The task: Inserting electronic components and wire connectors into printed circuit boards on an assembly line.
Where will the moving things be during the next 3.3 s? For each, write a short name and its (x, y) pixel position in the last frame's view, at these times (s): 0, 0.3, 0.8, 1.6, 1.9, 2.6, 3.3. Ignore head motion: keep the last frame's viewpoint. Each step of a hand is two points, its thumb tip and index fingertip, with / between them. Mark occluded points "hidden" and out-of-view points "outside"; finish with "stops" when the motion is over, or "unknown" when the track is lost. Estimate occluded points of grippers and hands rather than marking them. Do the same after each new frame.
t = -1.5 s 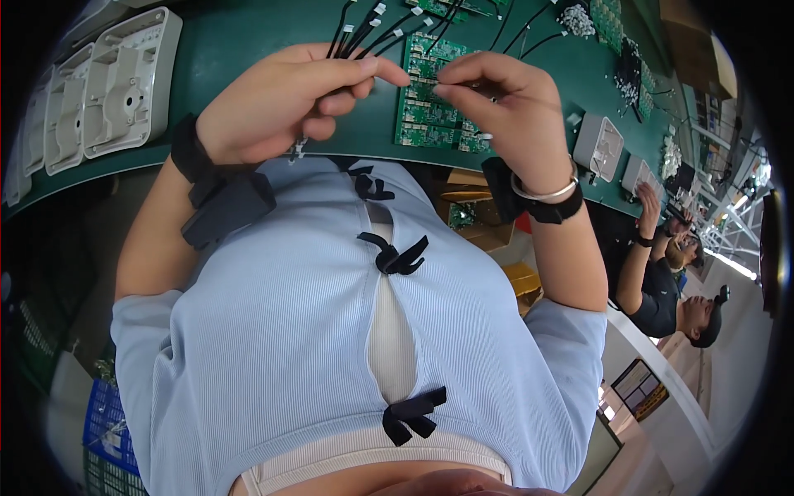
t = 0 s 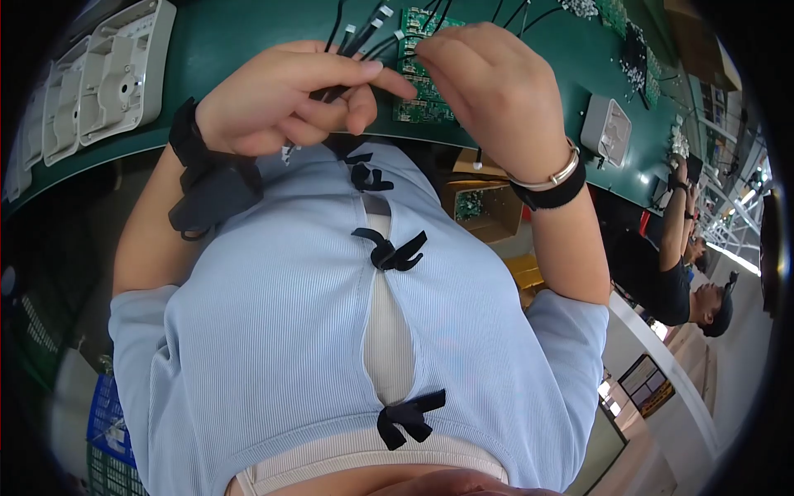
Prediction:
bundle of black wires with white connectors: (340, 69) (296, 61) (328, 74) (328, 74) (325, 75) (293, 40) (379, 56)
black wire with white connectors: hidden (464, 64) (469, 118) (446, 44) (434, 39) stops
left hand: (376, 67)/(403, 98) (347, 44)/(372, 64) (361, 68)/(387, 89) (369, 70)/(388, 89) (362, 76)/(381, 94) (331, 7)/(376, 20) (394, 52)/(421, 31)
right hand: (439, 59)/(436, 54) (475, 69)/(475, 53) (439, 89)/(432, 76) (435, 75)/(432, 65) (448, 98)/(453, 85) (471, 98)/(465, 84) (439, 104)/(430, 98)

